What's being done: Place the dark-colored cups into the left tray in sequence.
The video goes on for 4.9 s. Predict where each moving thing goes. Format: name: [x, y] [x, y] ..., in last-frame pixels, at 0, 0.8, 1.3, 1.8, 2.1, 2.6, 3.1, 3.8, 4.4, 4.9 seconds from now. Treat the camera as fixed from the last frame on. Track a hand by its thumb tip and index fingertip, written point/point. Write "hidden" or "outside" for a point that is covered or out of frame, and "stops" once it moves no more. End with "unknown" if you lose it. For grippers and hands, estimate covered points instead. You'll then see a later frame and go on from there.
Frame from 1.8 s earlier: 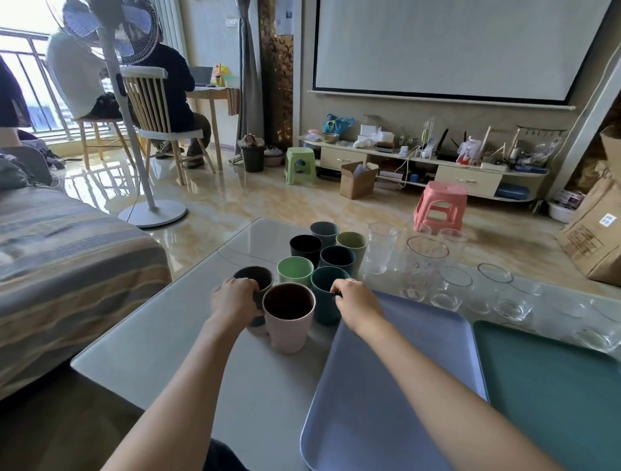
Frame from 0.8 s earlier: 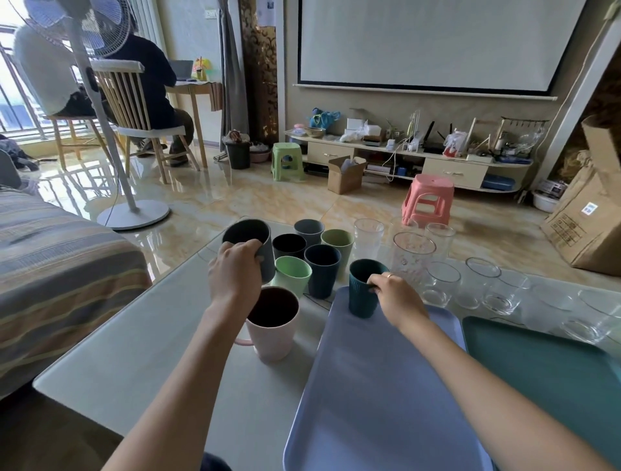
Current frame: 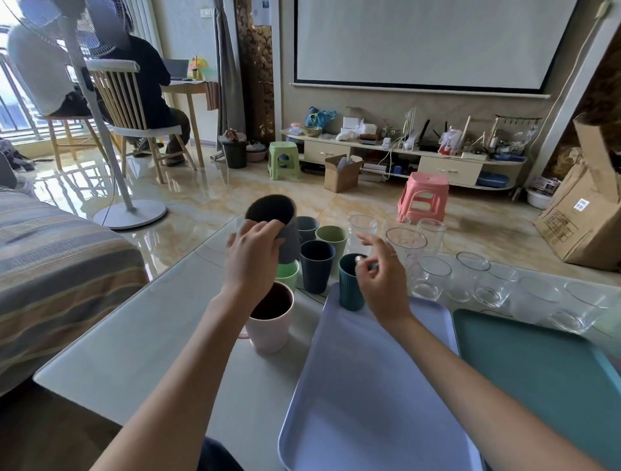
dark gray ribbed cup: [275, 226] [357, 315] [350, 313] [345, 314] stops
light green cup: [287, 274] [287, 274] [287, 274] [287, 274] [287, 274] [273, 273] [291, 259] [343, 349] stops
left hand: [276, 236]/[278, 232] [285, 292]/[294, 284] [290, 323]/[267, 269] [281, 310]/[255, 265] [306, 363]/[292, 362] [303, 363]/[296, 369] [302, 365]/[298, 369] [302, 368]/[285, 386] [302, 367]/[287, 386] [302, 365]/[291, 381]
right hand: [360, 259]/[359, 233] [336, 326]/[365, 296] [331, 332]/[379, 290] [342, 330]/[382, 292] [365, 296]/[362, 284] [292, 280]/[285, 274] [318, 260]/[307, 257] [358, 357]/[355, 346] [358, 307]/[356, 309] [329, 374]/[354, 337]

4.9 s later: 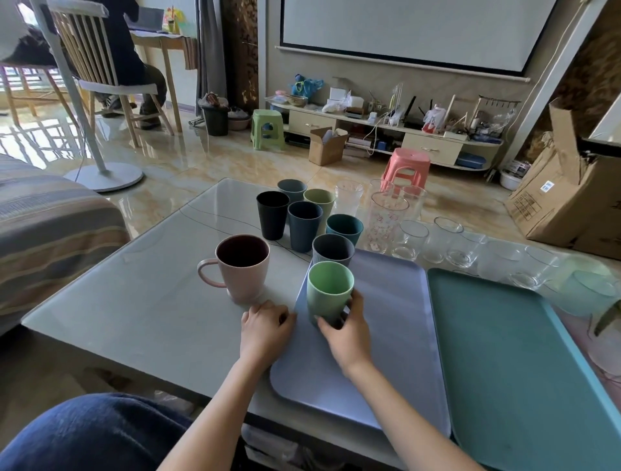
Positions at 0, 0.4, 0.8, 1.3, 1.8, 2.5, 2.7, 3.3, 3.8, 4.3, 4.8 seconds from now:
navy blue ribbed cup: [304, 225] [304, 225] [304, 225] [310, 226] [312, 208] [333, 311] [324, 334] [311, 340] [305, 343] stops
left hand: [290, 311]/[280, 326] [292, 311]/[280, 326] [288, 306]/[278, 319] [298, 205]/[320, 190] [306, 208]/[311, 204] [331, 283]/[340, 281] [294, 292]/[313, 278] [311, 291]/[316, 292] [311, 294]/[321, 266] [262, 201]/[275, 199] [280, 212]/[281, 209]
right hand: [316, 318]/[340, 286] [303, 314]/[332, 287] [304, 325]/[337, 287] [321, 338]/[350, 286] [318, 341]/[349, 290] [312, 329]/[337, 289] [309, 362]/[330, 316] [296, 369]/[317, 317] [297, 382]/[312, 319] [366, 231]/[355, 225] [315, 211]/[315, 203]

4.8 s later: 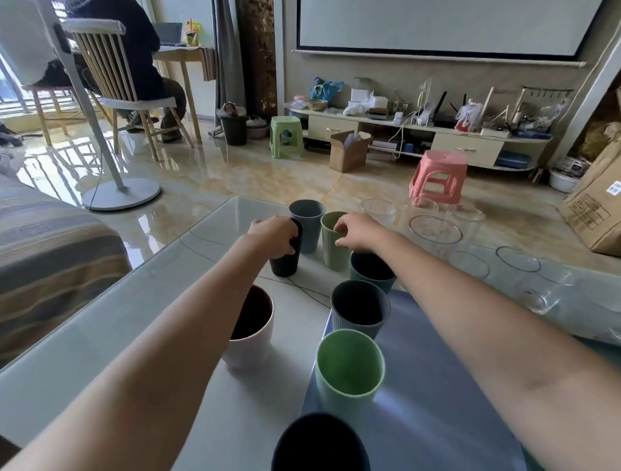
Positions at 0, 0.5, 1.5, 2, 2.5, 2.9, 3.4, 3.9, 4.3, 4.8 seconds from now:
olive green ribbed cup: [336, 240] [345, 213] [429, 307] [420, 323] [420, 323] [421, 309] [415, 296] [420, 279] stops
black cup: [286, 251] [293, 232] [348, 277] [321, 276] [314, 262] [317, 267] [317, 268] [317, 269] [346, 268] [465, 308]
left hand: [290, 245]/[292, 241] [292, 226]/[314, 198] [334, 266]/[374, 263] [310, 264]/[347, 258] [304, 247]/[338, 239] [308, 252]/[344, 248] [308, 253]/[342, 249] [308, 251]/[341, 248] [333, 259]/[357, 269] [346, 276]/[335, 254]
right hand: [336, 242]/[335, 230] [373, 212]/[356, 207] [446, 305]/[432, 299] [409, 288]/[390, 265] [381, 273]/[372, 271] [411, 275]/[407, 259] [416, 292]/[415, 290] [383, 329]/[376, 316] [398, 296]/[398, 236] [435, 324]/[466, 276]

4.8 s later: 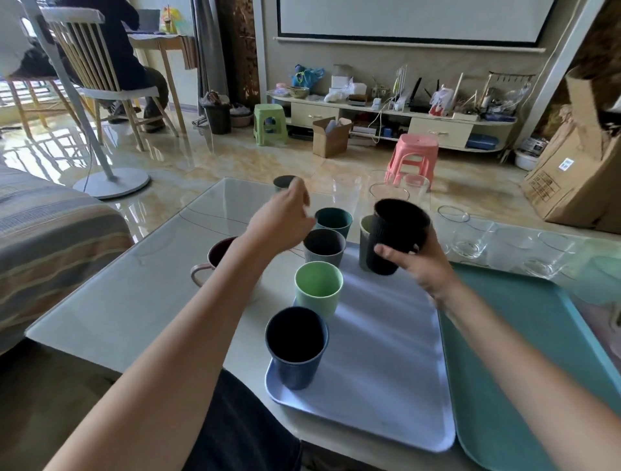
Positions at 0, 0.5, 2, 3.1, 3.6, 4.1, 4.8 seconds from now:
black cup: [395, 236] [377, 269] [375, 256] stops
light gray-blue cup: [284, 184] [284, 184] [285, 186] [369, 307] [368, 306] [368, 295] [368, 295]
pink mug with handle: [224, 259] [224, 259] [224, 259] [224, 259] [224, 259] [224, 259] [248, 248]
left hand: [313, 219]/[305, 203] [293, 268]/[300, 267] [288, 183]/[285, 183] [296, 272]/[296, 266] [294, 275]/[296, 275] [288, 255]/[293, 253] [247, 238]/[245, 242]
right hand: [375, 249]/[400, 218] [362, 285]/[387, 258] [294, 197]/[293, 182] [357, 329]/[376, 289] [361, 337]/[379, 311] [405, 335]/[407, 308] [436, 314]/[432, 296]

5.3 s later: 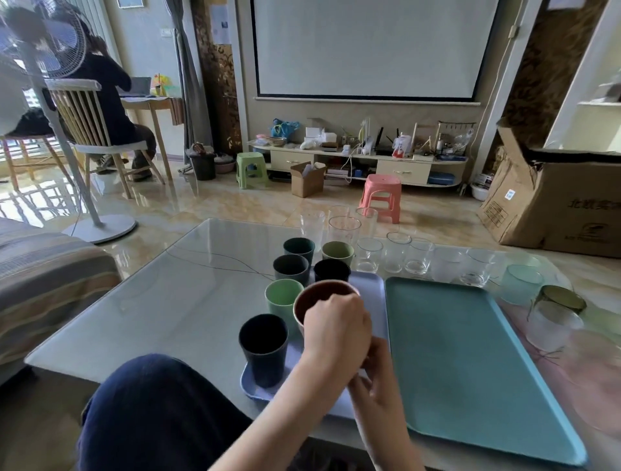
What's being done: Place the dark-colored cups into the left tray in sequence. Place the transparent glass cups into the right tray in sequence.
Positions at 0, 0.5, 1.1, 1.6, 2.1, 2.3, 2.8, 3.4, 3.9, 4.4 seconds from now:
pink mug with handle: [325, 311] [308, 342] [307, 347] stops
short clear glass: [368, 255] [368, 255] [368, 255] [368, 255] [368, 255] [367, 254] [369, 260] [366, 274] stops
left hand: [357, 303]/[351, 312] [338, 335]/[332, 336] [349, 313]/[331, 324] [322, 236]/[324, 239] [266, 250]/[283, 241] [260, 299]/[266, 298] unknown
right hand: [335, 365]/[345, 348] [330, 391]/[332, 369] [361, 372]/[357, 358] [400, 270]/[396, 263] [368, 257]/[367, 257] [370, 253]/[369, 257] [378, 262]/[374, 263] [369, 277]/[364, 274] [382, 227]/[382, 209] [365, 226]/[372, 217]

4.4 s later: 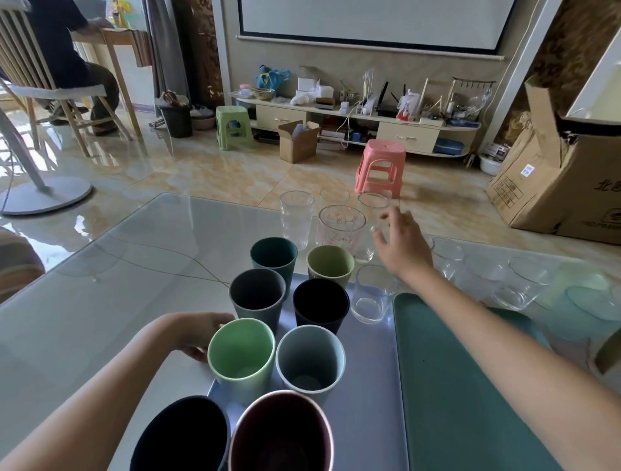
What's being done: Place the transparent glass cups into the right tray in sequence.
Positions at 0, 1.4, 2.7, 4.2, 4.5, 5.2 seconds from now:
large clear glass with pink print: [341, 230] [341, 230] [376, 284] stops
tall slim clear glass: [370, 224] [370, 224] [370, 224] [411, 173] [465, 213] [386, 327]
left hand: [232, 334]/[241, 322] [225, 342]/[242, 334] [231, 346]/[241, 332] [231, 336]/[238, 330] [228, 346]/[239, 349] [230, 345]/[238, 346]
right hand: [375, 225]/[384, 212] [373, 252]/[372, 220] [395, 279]/[392, 284] [396, 155]/[431, 132] [452, 184]/[484, 144] [372, 320]/[395, 269]

